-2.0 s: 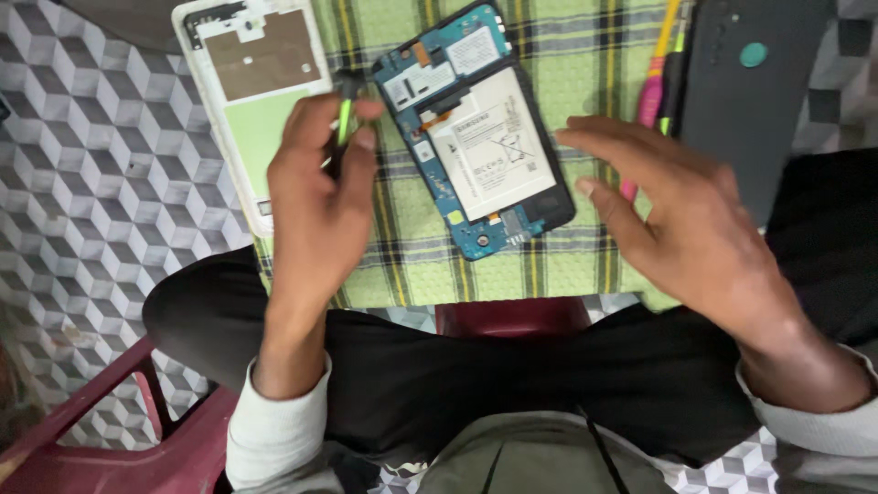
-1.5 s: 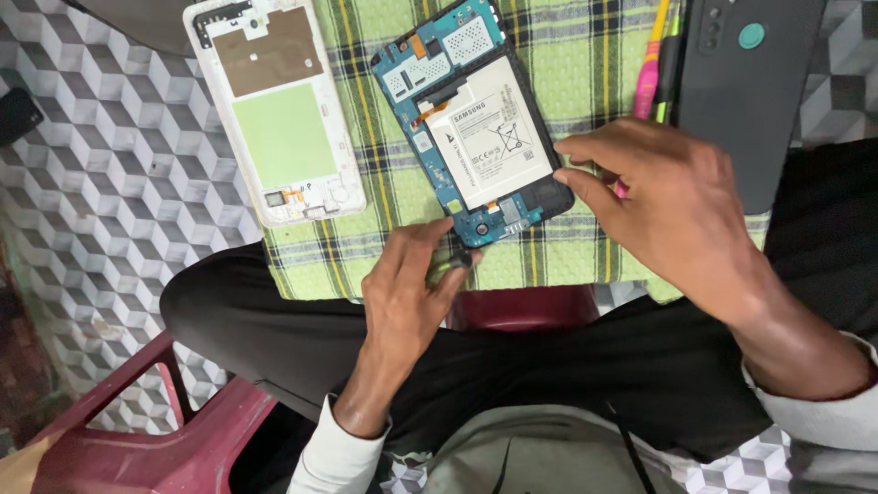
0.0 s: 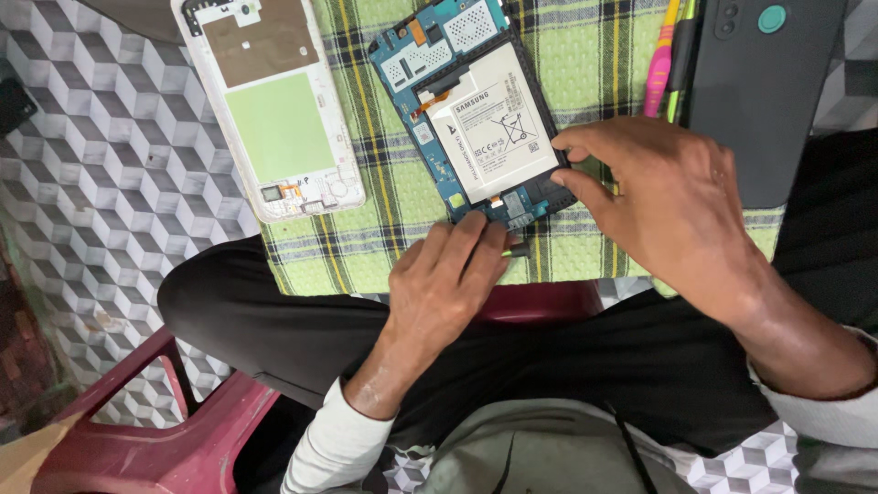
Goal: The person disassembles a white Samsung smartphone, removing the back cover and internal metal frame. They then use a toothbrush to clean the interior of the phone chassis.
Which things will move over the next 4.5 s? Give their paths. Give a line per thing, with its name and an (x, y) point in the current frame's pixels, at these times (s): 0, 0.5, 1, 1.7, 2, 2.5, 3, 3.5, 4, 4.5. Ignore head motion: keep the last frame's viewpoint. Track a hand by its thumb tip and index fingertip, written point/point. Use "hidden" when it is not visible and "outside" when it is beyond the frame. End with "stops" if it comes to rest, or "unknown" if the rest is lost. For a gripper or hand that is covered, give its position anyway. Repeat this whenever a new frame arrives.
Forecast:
green and black screwdriver: (505, 252) (493, 233) (545, 227) (435, 252) (338, 238) (371, 224) (395, 216) (411, 216) (410, 215) (399, 214)
left hand: (502, 253)/(497, 222) (514, 241)/(521, 198) (524, 234)/(529, 200) (454, 236)/(445, 216) (362, 209)/(369, 203) (388, 206)/(397, 204) (411, 203)/(409, 193) (436, 208)/(416, 187) (438, 208)/(423, 191) (435, 206)/(420, 176)
right hand: (563, 182)/(568, 145) (563, 181)/(567, 144) (563, 181)/(566, 141) (562, 182)/(566, 144) (556, 236)/(557, 197) (542, 230)/(546, 191) (544, 230)/(553, 197) (545, 234)/(553, 200) (540, 240)/(548, 204) (539, 247)/(526, 213)

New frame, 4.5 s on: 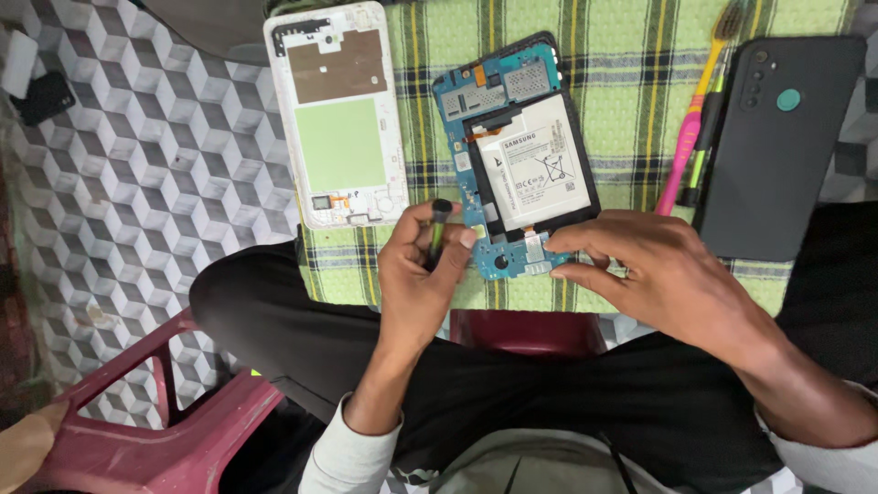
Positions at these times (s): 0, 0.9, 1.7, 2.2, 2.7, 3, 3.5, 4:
green and black screwdriver: (436, 237) (467, 259) (526, 297) (464, 180) (340, 160) (314, 176) (273, 172) (250, 165)
blue circuit board: (465, 176) (489, 199) (598, 245) (580, 283) (518, 165) (465, 108) (363, 28) (320, 13)
left hand: (471, 234)/(459, 206) (512, 277)/(495, 226) (557, 314)/(552, 295) (510, 194)/(504, 181) (388, 155)/(391, 140) (344, 153)/(350, 138) (305, 141)/(293, 122) (281, 132)/(263, 124)
right hand: (563, 280)/(554, 248) (617, 225)/(567, 179) (580, 265)/(566, 261) (571, 296)/(555, 273) (651, 174)/(729, 52) (711, 88)/(737, 37) (661, 115)/(666, 88) (593, 168)/(611, 114)

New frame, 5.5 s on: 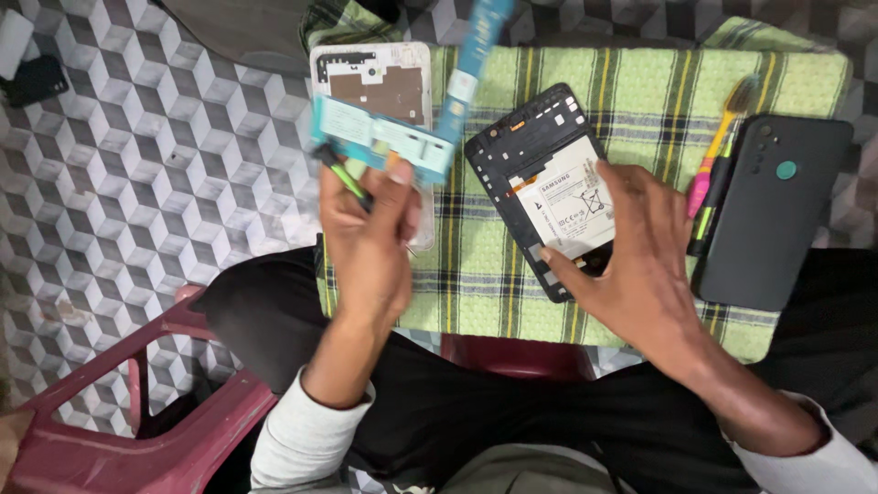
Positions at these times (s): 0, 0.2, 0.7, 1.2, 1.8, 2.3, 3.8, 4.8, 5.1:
green and black screwdriver: (351, 185) (429, 213) (496, 244) (448, 222) (375, 153) (422, 134) (472, 134) stops
blue circuit board: (466, 71) (579, 113) (670, 168) (679, 177) (504, 262) (513, 241) (519, 215) stops
left hand: (407, 164)/(376, 134) (489, 215)/(461, 172) (545, 254)/(536, 222) (482, 214)/(495, 201) (403, 142)/(419, 142) (455, 137)/(464, 128) (484, 140)/(489, 121) (481, 150)/(478, 120) (482, 151)/(476, 122)
right hand: (555, 259)/(605, 163) (585, 250)/(631, 158) (627, 216)/(621, 181) (630, 219)/(621, 190) (640, 257)/(631, 271) (622, 284)/(611, 294) (597, 282)/(581, 284) (593, 285)/(580, 278) (597, 284)/(584, 284)

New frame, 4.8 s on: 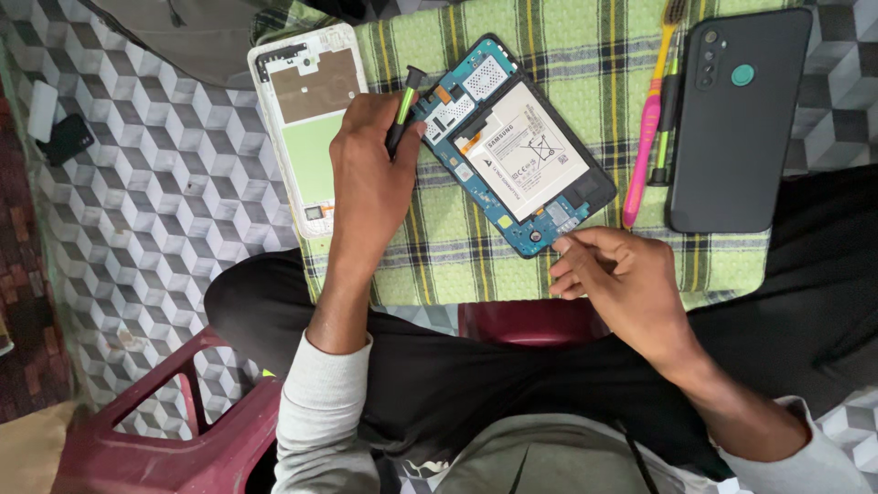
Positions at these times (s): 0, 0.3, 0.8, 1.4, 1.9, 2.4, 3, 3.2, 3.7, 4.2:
green and black screwdriver: (402, 113) (403, 112) (407, 114) (405, 113) (331, 122) (262, 255) (310, 275) (324, 278) (365, 296) (355, 125)
blue circuit board: (469, 181) (469, 181) (468, 180) (468, 181) (441, 181) (293, 139) (310, 160) (321, 153) (329, 142) (329, 142)
left hand: (418, 127)/(407, 97) (419, 128)/(406, 100) (428, 135)/(409, 93) (422, 128)/(407, 94) (356, 131)/(351, 109) (265, 225)/(256, 225) (332, 244)/(320, 242) (345, 254)/(338, 240) (373, 275)/(387, 273) (375, 99)/(394, 94)
right hand: (565, 247)/(555, 243) (566, 245)/(557, 247) (561, 235)/(565, 241) (566, 236)/(570, 240) (581, 253)/(586, 228) (560, 250)/(559, 229) (553, 248)/(550, 229) (557, 248)/(551, 231) (556, 250)/(563, 225) (504, 249)/(582, 104)

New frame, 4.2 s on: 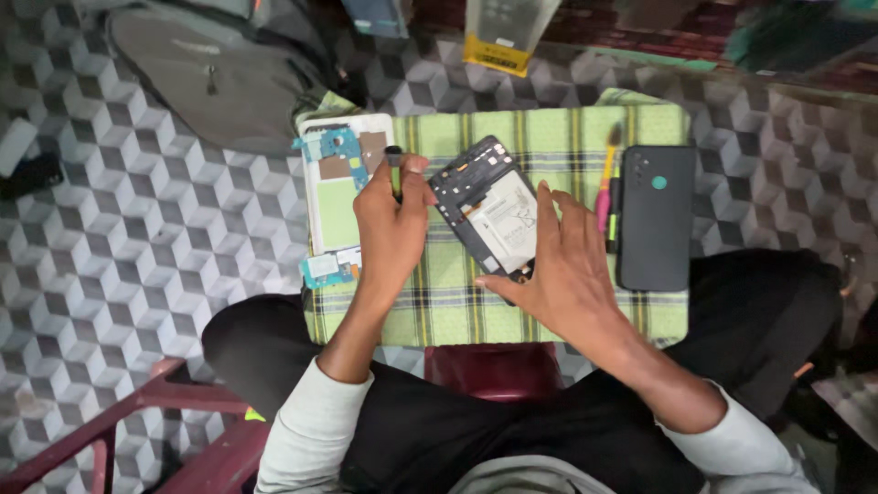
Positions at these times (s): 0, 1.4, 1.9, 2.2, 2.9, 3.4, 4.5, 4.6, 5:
green and black screwdriver: (395, 180) (369, 152) (365, 147) (365, 144) (386, 162) (400, 170) (354, 154) stops
black phone chassis with Samsung battery: (499, 215) (505, 233) (503, 232) (499, 231) (514, 244) (515, 249) (477, 210) (473, 214) (470, 222)
left hand: (416, 165)/(426, 164) (428, 206)/(434, 174) (427, 212)/(435, 173) (415, 213)/(434, 175) (439, 274)/(459, 199) (448, 285)/(466, 206) (397, 182)/(407, 159) (390, 177)/(399, 157) (389, 176)/(396, 159)
right hand: (489, 285)/(550, 187) (481, 272)/(523, 215) (481, 275)/(529, 213) (481, 276)/(534, 211) (487, 285)/(547, 214) (490, 284)/(549, 214) (476, 284)/(529, 174) (479, 278)/(524, 179) (477, 266)/(502, 190)

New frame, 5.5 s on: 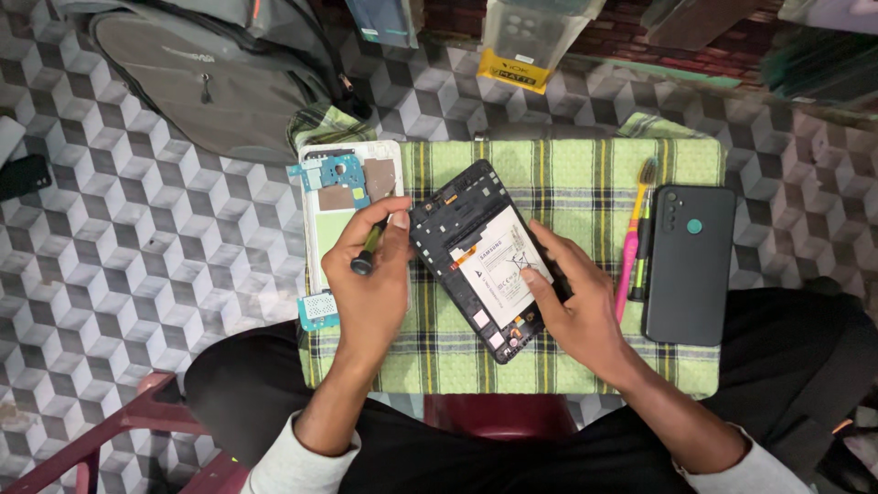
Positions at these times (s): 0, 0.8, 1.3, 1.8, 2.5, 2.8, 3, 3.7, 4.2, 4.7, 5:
green and black screwdriver: (373, 239) (398, 239) (399, 247) (408, 215) (422, 230) stops
black phone chassis with Samsung battery: (491, 261) (511, 290) (514, 294) (610, 240) (775, 190) (776, 180) (749, 182) (630, 228) (546, 267) (575, 278) (571, 290)
pink and yellow toothbrush: (632, 239) (632, 239) (632, 239) (632, 239) (632, 239) (632, 239) (599, 235) (458, 220) (458, 349) (456, 362) (469, 372)
left hand: (405, 218)/(412, 205) (458, 258)/(434, 197) (460, 277)/(439, 212) (431, 255)/(443, 224) (497, 260)/(499, 238) (623, 300)/(621, 280) (637, 283)/(632, 265) (479, 264)/(455, 239) (468, 364)/(471, 322) (482, 355)/(483, 333) (489, 368)/(481, 332)
right hand: (525, 273)/(535, 223) (542, 275)/(525, 243) (550, 281)/(532, 242) (630, 241)/(625, 206) (813, 205)/(801, 179) (804, 197)/(803, 177) (786, 199)/(782, 179) (668, 231)/(667, 203) (569, 281)/(573, 246) (572, 293)/(603, 249) (559, 311)/(589, 269)

